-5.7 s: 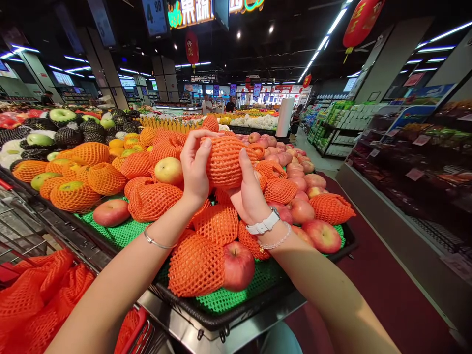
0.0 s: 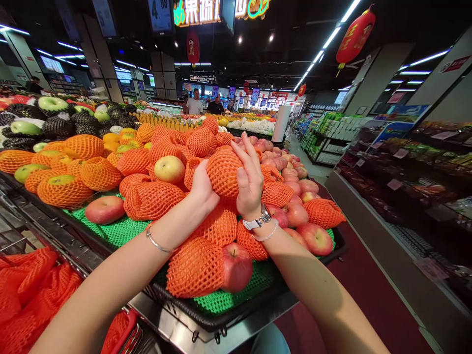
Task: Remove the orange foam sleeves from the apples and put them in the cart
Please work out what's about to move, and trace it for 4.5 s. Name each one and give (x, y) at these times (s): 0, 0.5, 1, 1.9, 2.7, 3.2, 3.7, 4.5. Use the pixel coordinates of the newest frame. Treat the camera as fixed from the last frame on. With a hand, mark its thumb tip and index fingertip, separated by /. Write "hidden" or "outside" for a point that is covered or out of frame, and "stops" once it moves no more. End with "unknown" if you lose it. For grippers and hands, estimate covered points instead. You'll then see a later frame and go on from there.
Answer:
apple in orange foam sleeve: (225, 173) (224, 175) (224, 176) (224, 176) (223, 174) (222, 175) (220, 170) (260, 147)
left hand: (213, 157)/(224, 151) (215, 162)/(224, 149) (216, 165)/(223, 158) (212, 162)/(220, 157) (211, 160)/(219, 155) (212, 162)/(223, 152) (211, 162)/(226, 154) (163, 122)/(188, 117)
right hand: (239, 169)/(230, 144) (241, 165)/(225, 153) (241, 165)/(225, 156) (232, 167)/(223, 153) (243, 165)/(220, 157) (234, 161)/(218, 153) (230, 161)/(227, 141) (265, 143)/(266, 139)

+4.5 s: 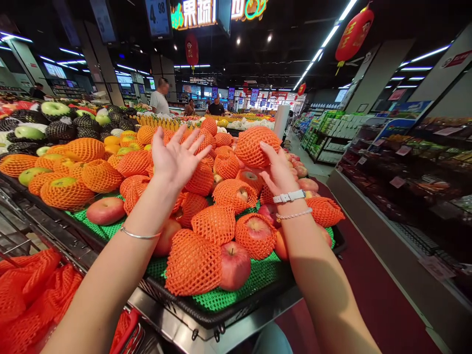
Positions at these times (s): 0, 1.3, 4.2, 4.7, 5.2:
apple in orange foam sleeve: (257, 147) (314, 172) (291, 179) stops
left hand: (161, 124)/(185, 119) (213, 171)/(210, 163) unknown
right hand: (261, 143)/(263, 139) (308, 166)/(323, 163) (230, 178)/(226, 180) stops

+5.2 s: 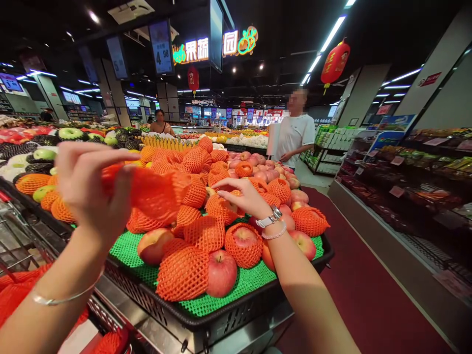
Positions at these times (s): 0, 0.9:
right hand: (217, 192)/(212, 190) (228, 175)/(220, 178)

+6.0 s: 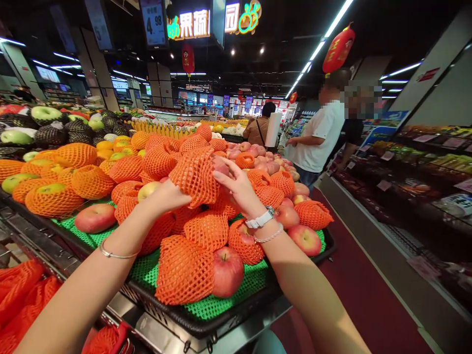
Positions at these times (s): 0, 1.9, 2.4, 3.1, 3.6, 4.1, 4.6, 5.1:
orange foam net sleeve: (195, 176) (196, 166) (198, 166) (206, 173) (234, 157) (227, 158) (213, 168) (211, 170)
red apple: (218, 169) (202, 168) (202, 168) (210, 174) (235, 158) (228, 159) (214, 169) (212, 171)
right hand: (212, 173)/(214, 157) (220, 177)/(222, 176) (218, 180)/(217, 178) (219, 169)/(215, 158) (248, 154)/(246, 145) (238, 157)/(239, 148) (218, 167)/(222, 156) (216, 168)/(221, 155)

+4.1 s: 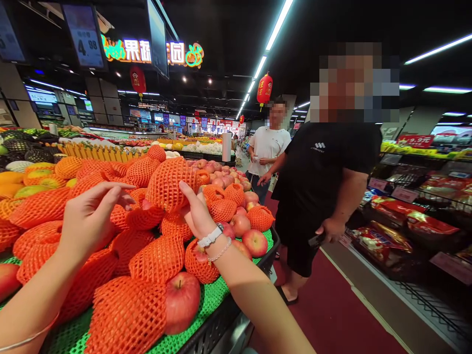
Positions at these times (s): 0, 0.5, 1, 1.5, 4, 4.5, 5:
orange foam net sleeve: (172, 185) (159, 196) (157, 199) (156, 199) (138, 191) stops
red apple: (173, 186) (160, 197) (158, 200) (157, 200) (141, 193) stops
left hand: (122, 191)/(132, 191) (142, 198)/(144, 177) (141, 198)/(142, 178) (139, 198)/(139, 177) unknown
right hand: (180, 184)/(185, 174) (161, 196)/(168, 183) (159, 197)/(167, 182) (157, 199)/(167, 184) (147, 197)/(150, 168) (146, 207)/(152, 169) (153, 191)/(158, 167)

